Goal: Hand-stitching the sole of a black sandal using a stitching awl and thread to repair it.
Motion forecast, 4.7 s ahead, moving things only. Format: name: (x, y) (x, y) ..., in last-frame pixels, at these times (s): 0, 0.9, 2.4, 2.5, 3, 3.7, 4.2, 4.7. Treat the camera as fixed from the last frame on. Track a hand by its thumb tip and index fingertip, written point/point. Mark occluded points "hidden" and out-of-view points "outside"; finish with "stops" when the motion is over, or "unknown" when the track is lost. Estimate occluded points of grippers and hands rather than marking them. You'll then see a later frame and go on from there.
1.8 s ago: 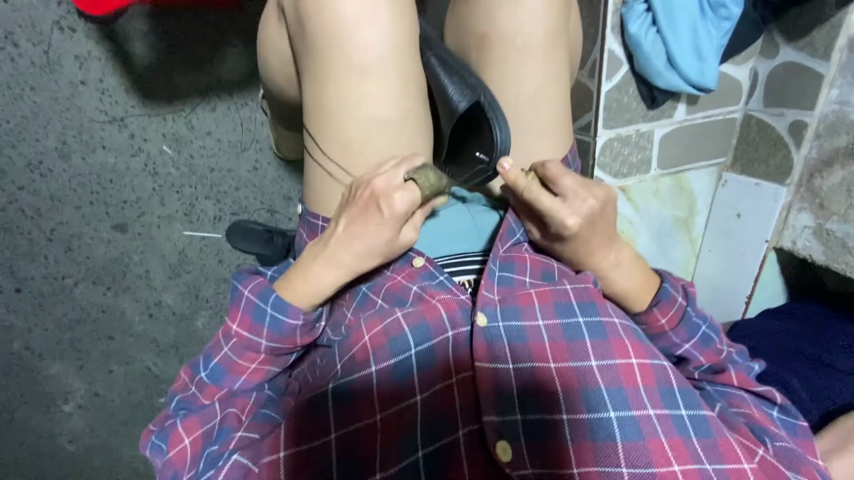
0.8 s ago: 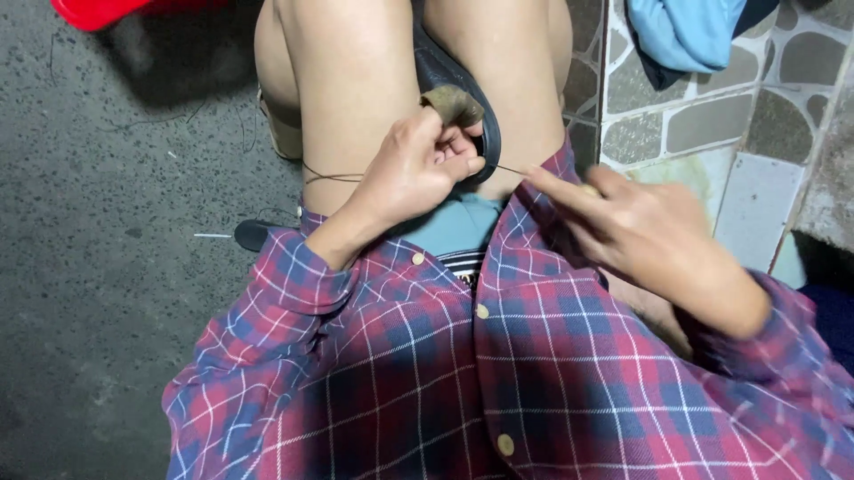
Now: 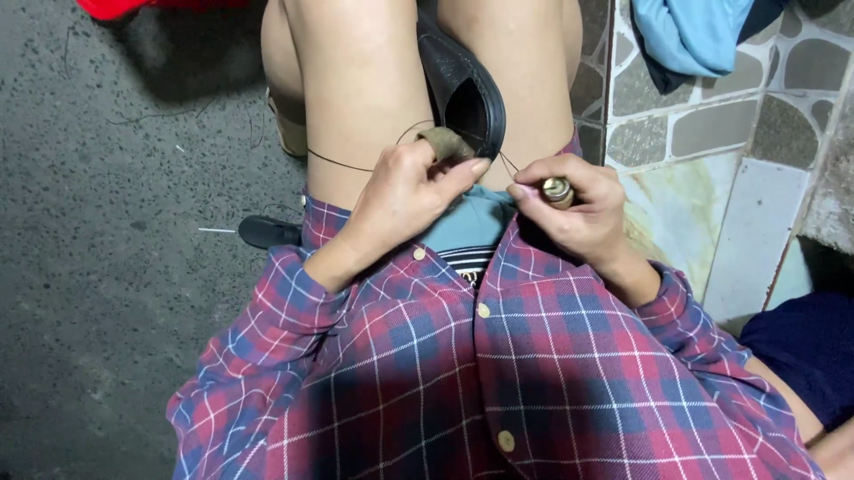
black sandal: (464, 91) (460, 95) (460, 79) (460, 79) (460, 79) (460, 79) (460, 79) (458, 67)
wooden-handled stitching awl: (558, 192) (694, 144) (560, 136) (560, 143) (566, 141) (572, 140) (544, 147) (547, 149)
dark thread: (350, 164) (539, 125) (355, 36) (354, 54) (506, 154) (511, 159) (367, 117) (346, 110)
left hand: (484, 164)/(475, 164) (455, 147)/(457, 143) (433, 148)/(450, 118) (458, 159)/(433, 176) (532, 19)/(520, 74) (505, 3)/(518, 58) (215, 14)/(169, 27) (500, 170)/(486, 87)
right hand: (509, 187)/(514, 174) (701, 89)/(672, 80) (506, 169)/(509, 154) (501, 173)/(503, 155) (514, 158)/(514, 156) (525, 164)/(520, 162) (536, 162)/(515, 126) (541, 159)/(509, 129)

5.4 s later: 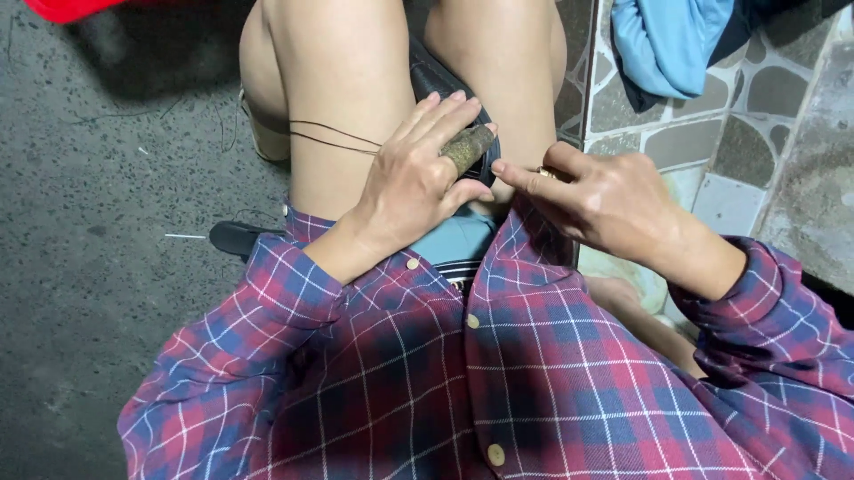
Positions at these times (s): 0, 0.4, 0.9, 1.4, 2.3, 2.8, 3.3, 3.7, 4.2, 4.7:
black sandal: (447, 96) (446, 91) (452, 134) (452, 130) (460, 115) (464, 144) (457, 141) (458, 134) (456, 132) (465, 144)
wooden-handled stitching awl: (547, 175) (524, 167) (510, 205) (510, 203) (575, 238) (538, 217) (527, 241) (516, 231) (514, 222) (524, 209)
dark thread: (336, 136) (336, 136) (355, 152) (346, 147) (349, 141) (348, 148) (343, 166) (341, 176) (335, 178) (529, 182)
left hand: (498, 198)/(466, 166) (495, 195)/(484, 132) (442, 229)/(433, 222) (457, 203)/(465, 199) (474, 165)/(471, 154) (437, 209)/(453, 202) (471, 208)/(462, 201) (466, 214)/(462, 214) (445, 199)/(449, 204) (442, 197)/(451, 177)
right hand: (540, 200)/(503, 164) (511, 185)/(492, 161) (502, 215)/(479, 201) (505, 211)/(484, 198) (576, 260)/(550, 218) (496, 221)/(505, 209) (484, 239)/(487, 232) (487, 243)/(487, 207) (498, 228)/(481, 205) (775, 140)/(717, 183)

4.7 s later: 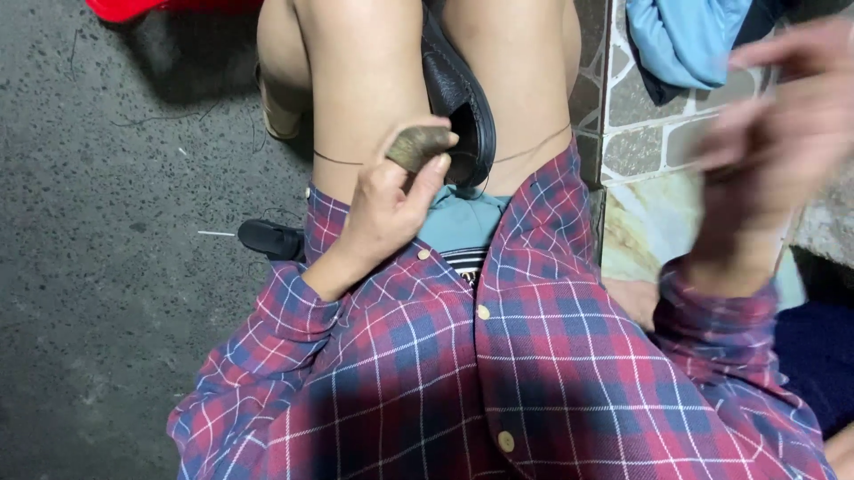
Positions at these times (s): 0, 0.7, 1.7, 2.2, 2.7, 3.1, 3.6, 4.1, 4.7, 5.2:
black sandal: (459, 93) (451, 66) (451, 66) (451, 66) (452, 73) (457, 71) (455, 65) (446, 93) (440, 84) (453, 78)
wooden-handled stitching awl: (526, 177) (539, 160) (573, 164) (535, 164) (538, 164) (562, 167) (533, 151) (519, 174) (514, 174) (523, 176)
dark thread: (531, 149) (505, 166) (371, 96) (373, 125) (348, 114) (348, 114) (348, 114) (333, 130) (336, 158) (341, 159)
left hand: (443, 159)/(453, 142) (429, 129)/(446, 145) (491, 128)/(512, 145) (192, 79)/(147, 93) (487, 193)/(479, 99) (498, 184)/(469, 165) (500, 181)/(465, 162) (429, 181)/(421, 200) (455, 166)/(456, 166) (463, 180)/(456, 170)
right hand: (781, 89)/(725, 143) (499, 173)/(499, 164) (525, 186)/(536, 184) (522, 182)/(504, 144) (537, 180)/(503, 150) (566, 182)/(508, 149) (529, 173)/(501, 150) (511, 195)/(490, 180) stops

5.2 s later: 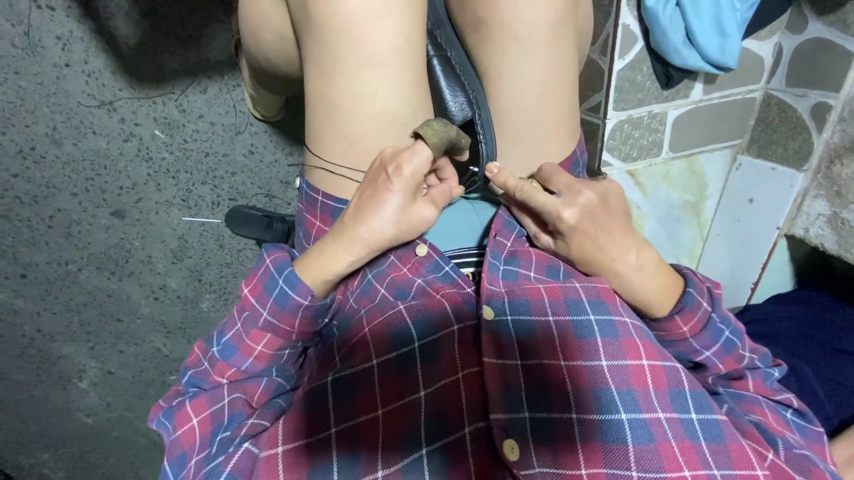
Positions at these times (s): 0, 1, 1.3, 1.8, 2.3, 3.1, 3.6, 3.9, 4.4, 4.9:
black sandal: (462, 93) (457, 116) stops
wooden-handled stitching awl: (528, 181) (551, 193) (524, 219) (507, 202) (756, 136) (546, 163) (546, 155) (548, 147) (617, 147) (535, 171)
dark thread: (336, 165) (338, 168) (341, 173) (335, 169) (534, 162) (516, 111) (519, 111) (524, 102) (528, 172) (374, 144)
left hand: (466, 186)/(458, 176) (464, 192)/(457, 180) (487, 197)/(473, 200) (459, 172)/(456, 184) (450, 175)/(452, 138) (452, 164)/(456, 168) outside/(546, 6) outside (505, 199)/(512, 196) (284, 68)/(123, 9)
right hand: (511, 198)/(492, 179) (507, 192)/(511, 179) (482, 218)/(480, 212) (499, 212)/(489, 189) (828, 95)/(801, 53) (493, 185)/(494, 174) (499, 181)/(497, 179) (500, 167)/(499, 167) (556, 169)/(552, 152) (526, 194)/(503, 154)

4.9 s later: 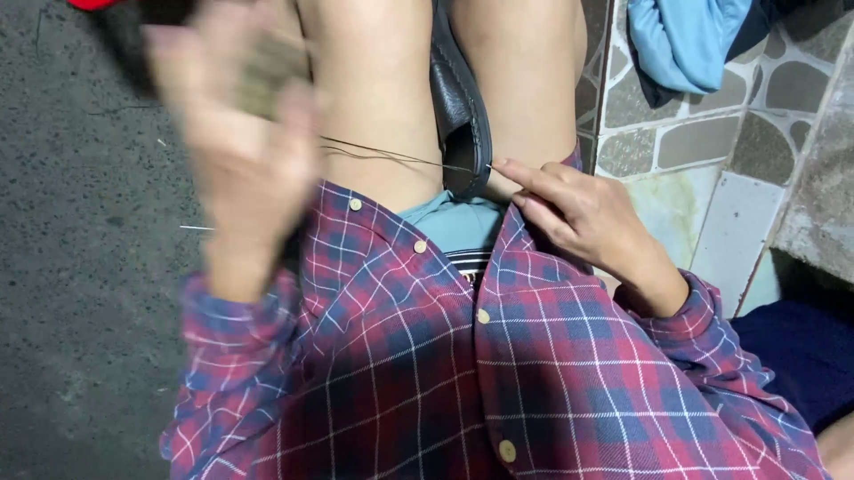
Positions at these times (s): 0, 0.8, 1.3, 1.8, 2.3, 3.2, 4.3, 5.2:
black sandal: (460, 101) (464, 94) (466, 96) (467, 93) (472, 85) (478, 123) (472, 101) (474, 103)
wooden-handled stitching awl: (534, 180) (540, 174) (535, 168) (521, 167) (530, 211) (529, 199) (542, 197) (551, 240)
dark thread: (380, 152) (344, 150) (344, 150) (344, 150) (344, 150) (343, 201) (345, 194) (505, 206)
left hand: (302, 76)/(163, 17) (483, 196)/(445, 187) (488, 193)/(456, 183) (488, 193)/(457, 176) (495, 215)/(497, 170) (477, 248)/(483, 241) (475, 216)/(482, 182) (477, 188)/(477, 172)
right hand: (525, 201)/(503, 163) (536, 197)/(499, 159) (531, 185)/(499, 169) (504, 183)/(490, 161) (525, 223)/(503, 206) (513, 207)/(500, 194) (528, 208)/(504, 193) (560, 260)/(533, 219)

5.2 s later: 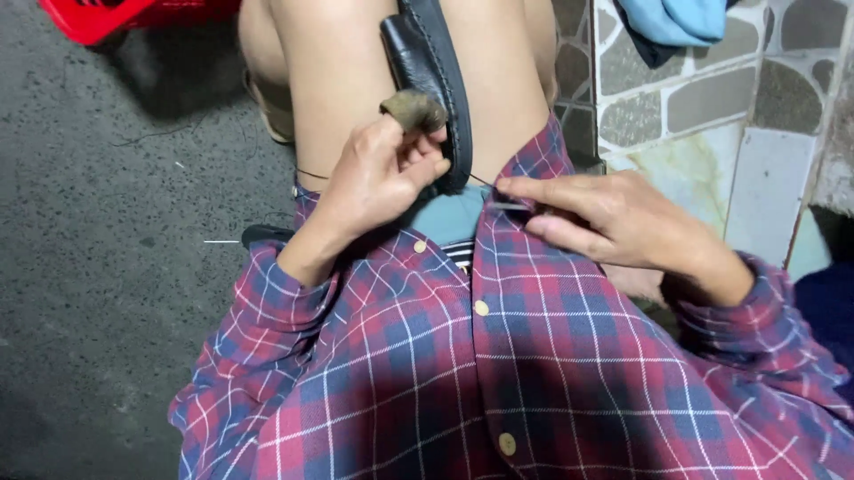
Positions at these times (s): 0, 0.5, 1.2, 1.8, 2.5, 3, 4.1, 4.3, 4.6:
wooden-handled stitching awl: (523, 207) (526, 186) (490, 192) (740, 74) (521, 156) (532, 145) (510, 153) (510, 165) (516, 164)
dark thread: (480, 180) (349, 160) (335, 165) (507, 143) (323, 157) (345, 107) (363, 135) (389, 150) (389, 150)
left hand: (443, 162)/(441, 146) (434, 193)/(427, 181) (442, 174)/(446, 185) (417, 172)/(420, 151) (440, 184)/(398, 206) (527, 41)/(479, 96) (177, 103)/(137, 123) (396, 153)/(366, 102) (473, 181)/(448, 102)
right hand: (536, 226)/(503, 187) (488, 194)/(489, 187) (484, 201)/(473, 179) (805, 16)/outside (480, 175)/(481, 168) (484, 171)/(486, 170) (504, 170)/(480, 132) (504, 180)/(476, 151) (514, 179)/(479, 149)

